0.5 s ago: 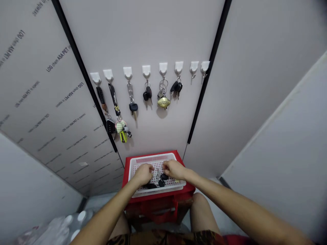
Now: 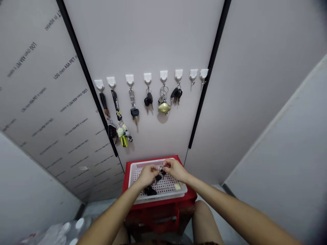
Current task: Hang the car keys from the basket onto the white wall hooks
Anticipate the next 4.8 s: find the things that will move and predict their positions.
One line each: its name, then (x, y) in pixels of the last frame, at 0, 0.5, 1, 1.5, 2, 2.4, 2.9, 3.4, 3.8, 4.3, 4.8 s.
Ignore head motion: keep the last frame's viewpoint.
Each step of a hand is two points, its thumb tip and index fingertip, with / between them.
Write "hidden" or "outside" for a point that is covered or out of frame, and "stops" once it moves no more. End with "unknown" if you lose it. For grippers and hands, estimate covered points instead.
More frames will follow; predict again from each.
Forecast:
bunch of black-headed keys: (160, 174) (170, 155) (198, 88) (191, 96) stops
bunch of black-headed keys: (150, 191) (150, 191) (150, 191) (150, 191) (145, 188) (150, 174) (204, 105) (209, 87) (202, 91) stops
left hand: (158, 172)/(159, 174) (167, 146)/(168, 148) (197, 102)/(203, 92) (158, 153)/(161, 147) (142, 185)/(144, 188) (147, 175)/(152, 170) (191, 122)/(196, 111) (198, 108)/(201, 97) (160, 141)/(159, 133) (131, 105)/(102, 76) (128, 108)/(104, 84)
right hand: (164, 169)/(163, 169) (172, 148)/(168, 152) (202, 78)/(197, 84) (191, 114)/(189, 109) (150, 193)/(149, 190) (158, 169)/(156, 172) (201, 104)/(200, 108) (210, 82)/(209, 87) (184, 131)/(184, 135) (140, 101)/(156, 65) (136, 109)/(149, 79)

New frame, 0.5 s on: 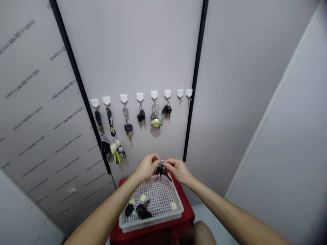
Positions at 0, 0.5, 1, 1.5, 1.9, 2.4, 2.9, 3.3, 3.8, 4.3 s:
bunch of black-headed keys: (162, 170) (185, 106) (180, 112) stops
bunch of black-headed keys: (144, 211) (144, 211) (144, 211) (138, 209) (142, 192) (187, 125) (193, 106) (188, 109) stops
left hand: (160, 161)/(161, 163) (183, 119)/(188, 111) (151, 169)/(154, 162) (136, 206)/(138, 209) (141, 193)/(146, 187) (180, 137)/(184, 127) (185, 124)/(187, 115) (153, 155)/(152, 148) (122, 125)/(97, 101) (120, 127)/(100, 106)
right hand: (164, 163)/(161, 167) (187, 99)/(184, 103) (180, 129)/(179, 124) (144, 215)/(143, 211) (152, 186)/(150, 190) (188, 121)/(187, 124) (194, 101)/(194, 104) (175, 145)/(176, 149) (131, 122)/(145, 92) (128, 128)/(139, 101)

